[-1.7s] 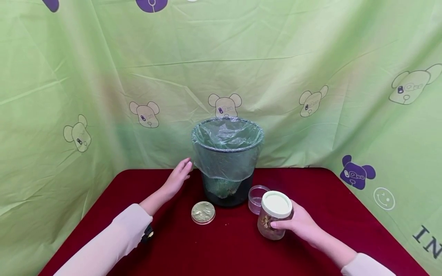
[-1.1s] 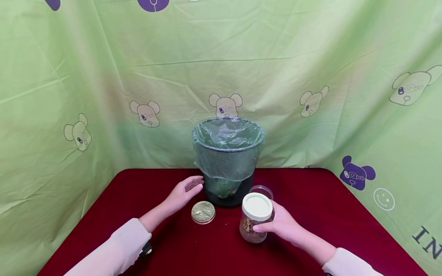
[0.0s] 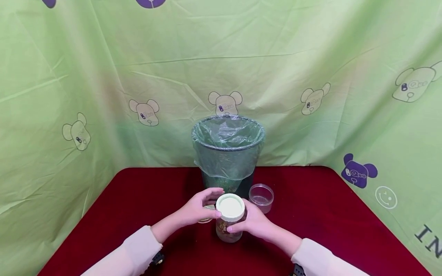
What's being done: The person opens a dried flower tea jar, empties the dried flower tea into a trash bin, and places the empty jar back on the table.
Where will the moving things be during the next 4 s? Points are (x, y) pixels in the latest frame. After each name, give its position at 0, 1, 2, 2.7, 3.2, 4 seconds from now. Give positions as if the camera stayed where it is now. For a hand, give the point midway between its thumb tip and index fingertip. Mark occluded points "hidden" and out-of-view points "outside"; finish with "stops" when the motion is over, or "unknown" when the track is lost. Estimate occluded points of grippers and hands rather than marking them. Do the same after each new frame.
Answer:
left hand: (227, 203) (232, 209) stops

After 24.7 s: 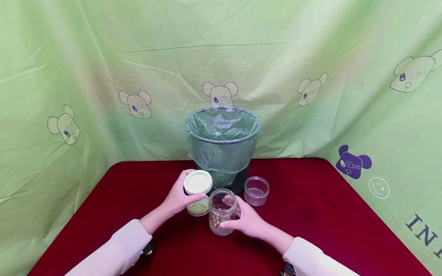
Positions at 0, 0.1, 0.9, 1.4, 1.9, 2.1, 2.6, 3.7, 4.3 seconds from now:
pale green screw lid: (198, 182) (195, 181) (184, 178) (185, 179) (187, 181) stops
left hand: (204, 184) (201, 183) (189, 179) (190, 182) (191, 185) (192, 186) (190, 186) (189, 190) (189, 186)

